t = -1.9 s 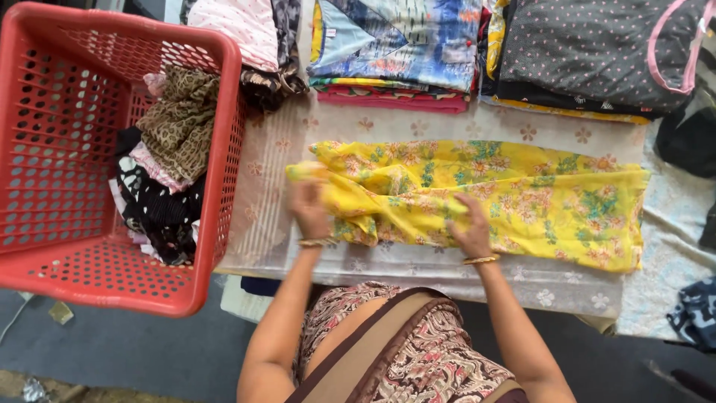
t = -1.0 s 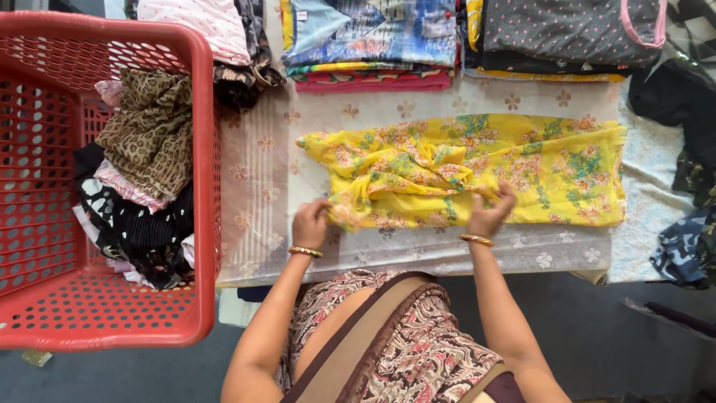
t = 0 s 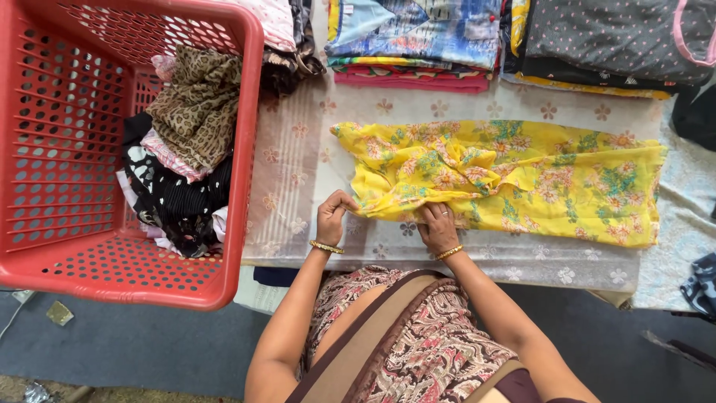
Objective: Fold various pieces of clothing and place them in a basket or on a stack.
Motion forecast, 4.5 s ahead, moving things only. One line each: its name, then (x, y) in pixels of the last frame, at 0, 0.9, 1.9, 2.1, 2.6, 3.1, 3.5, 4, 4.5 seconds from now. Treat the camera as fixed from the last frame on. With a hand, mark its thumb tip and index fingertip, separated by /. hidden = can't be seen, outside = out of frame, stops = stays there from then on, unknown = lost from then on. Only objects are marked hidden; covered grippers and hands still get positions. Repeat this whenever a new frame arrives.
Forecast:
yellow floral garment: (503, 179) (485, 177) (480, 184) (487, 179) (491, 182) (492, 182) (468, 181) (481, 182) (482, 179)
left hand: (346, 207)/(354, 208) (320, 145)/(312, 128) (310, 148)/(305, 119) (323, 149)/(336, 123) (346, 157)/(349, 159) (357, 176)/(367, 161) (379, 179)/(386, 174) (422, 204)/(424, 173) (416, 185)/(427, 168)
right hand: (420, 224)/(418, 209) (426, 231)/(421, 214) (505, 139)/(503, 130) (502, 144)/(507, 125) (450, 181)/(448, 171) (414, 197)/(407, 194) (444, 193)/(440, 184) (489, 191)/(489, 171) (553, 180)/(552, 156)

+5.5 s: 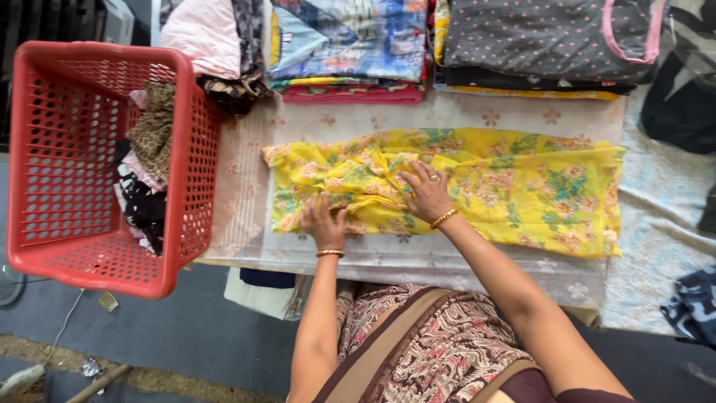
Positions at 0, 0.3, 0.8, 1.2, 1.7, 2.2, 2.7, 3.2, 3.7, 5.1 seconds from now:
yellow floral garment: (445, 187) (448, 189) (438, 185) (432, 185) (427, 184) (439, 188) stops
left hand: (347, 209)/(328, 189) (336, 216)/(319, 192) (326, 215)/(311, 191) (337, 192)/(345, 179) (383, 219)/(383, 204) (351, 215)/(355, 205) (351, 214)/(354, 207) (350, 215)/(354, 207) (340, 215)/(342, 207) (335, 220)/(339, 210)
right hand: (408, 197)/(400, 173) (405, 175)/(404, 172) (459, 187)/(465, 176) (417, 175)/(415, 152) (372, 223)/(379, 219) (365, 177)/(373, 175) (358, 165)/(365, 153) (397, 178)/(396, 178) (399, 225)/(392, 215) (427, 164)/(430, 142)

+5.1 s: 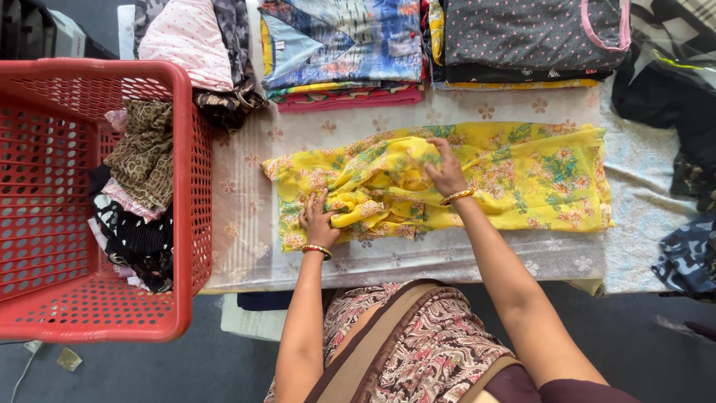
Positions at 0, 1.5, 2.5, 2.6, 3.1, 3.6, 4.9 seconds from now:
yellow floral garment: (439, 180) (438, 183) (442, 184) (440, 184) (443, 183) (434, 180) (454, 192)
left hand: (337, 227)/(341, 217) (341, 232)/(350, 222) (318, 224)/(321, 198) (327, 222)/(320, 198) (331, 224)/(317, 198) (312, 198)/(305, 185) outside
right hand: (426, 162)/(428, 140) (424, 211)/(419, 183) (443, 174)/(448, 150) (446, 180)/(458, 154) (454, 190)/(446, 185) (436, 198)/(440, 175) (487, 198)/(494, 177)

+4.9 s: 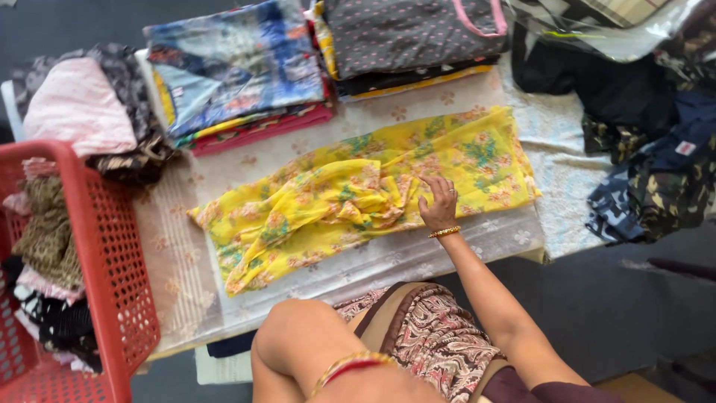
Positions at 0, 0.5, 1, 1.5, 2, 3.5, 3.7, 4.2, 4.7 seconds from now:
yellow floral garment: (369, 193) (369, 193) (369, 193) (369, 193) (377, 216) (299, 226) (303, 224) (301, 225) (303, 217)
right hand: (422, 197)/(423, 176) (509, 196)/(517, 179) (528, 182)/(533, 167) (501, 164)/(495, 138) (500, 160)/(495, 149) (228, 210)/(213, 199) (245, 211)/(225, 201) (244, 208)/(228, 201) (244, 208)/(223, 196)

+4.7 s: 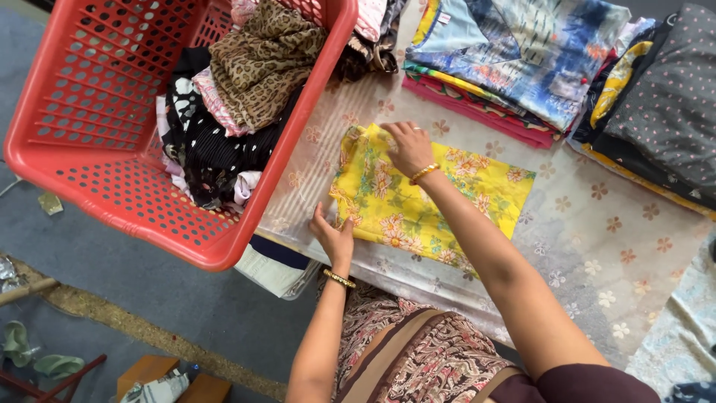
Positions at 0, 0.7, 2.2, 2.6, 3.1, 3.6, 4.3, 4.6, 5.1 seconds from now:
yellow floral garment: (425, 198) (446, 215) (384, 271) (386, 270) (382, 258) (390, 256) (488, 227) (511, 218) (565, 200)
left hand: (350, 217)/(318, 202) (402, 230)/(398, 214) (397, 216)/(391, 206) (393, 235)/(382, 216) (369, 240)/(350, 223) (372, 217)/(343, 192) (376, 207)/(385, 189) (380, 197)/(385, 181) (398, 169)/(408, 155)
right hand: (387, 150)/(382, 125) (396, 148)/(395, 139) (413, 182)/(401, 175) (408, 173)/(401, 168) (382, 165)/(375, 158) (380, 171)/(370, 160) (495, 235)/(518, 204) (488, 241)/(504, 198) (514, 239)/(540, 187)

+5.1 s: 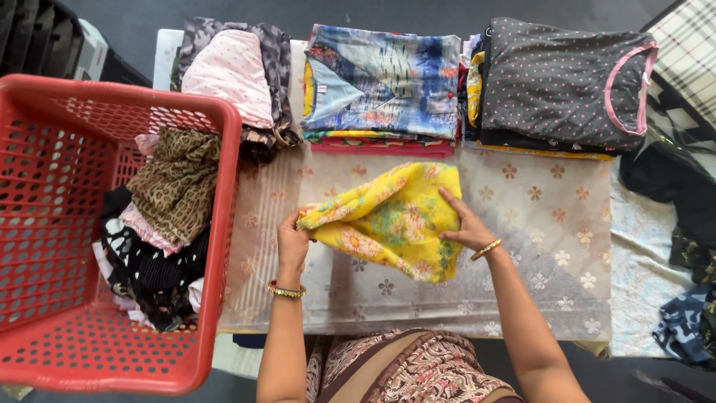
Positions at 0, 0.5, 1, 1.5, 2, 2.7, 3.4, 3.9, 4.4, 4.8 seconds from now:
yellow floral garment: (394, 221) (381, 192) (283, 197) (238, 223) (262, 235) (261, 244) (262, 260) stops
brown leopard-print garment: (177, 184) (177, 184) (177, 184) (177, 184) (177, 184) (177, 184) (177, 184) (177, 184) (143, 164) (348, 210)
left hand: (314, 223)/(317, 208) (306, 200)/(308, 188) (260, 281)/(247, 274) (271, 295)/(263, 291) (242, 297)/(235, 297) (259, 295)/(231, 305) (297, 266)/(270, 248) (167, 162)/(163, 159) (93, 118)/(99, 122) (529, 245)/(532, 239)
right hand: (439, 239)/(438, 188) (433, 217)/(434, 165) (346, 186)/(308, 151) (285, 166)/(247, 155) (335, 275)/(311, 278) (358, 289)/(337, 297) (352, 278)/(334, 264) (415, 236)/(420, 215) (414, 261)/(415, 238) (415, 257)/(418, 230)

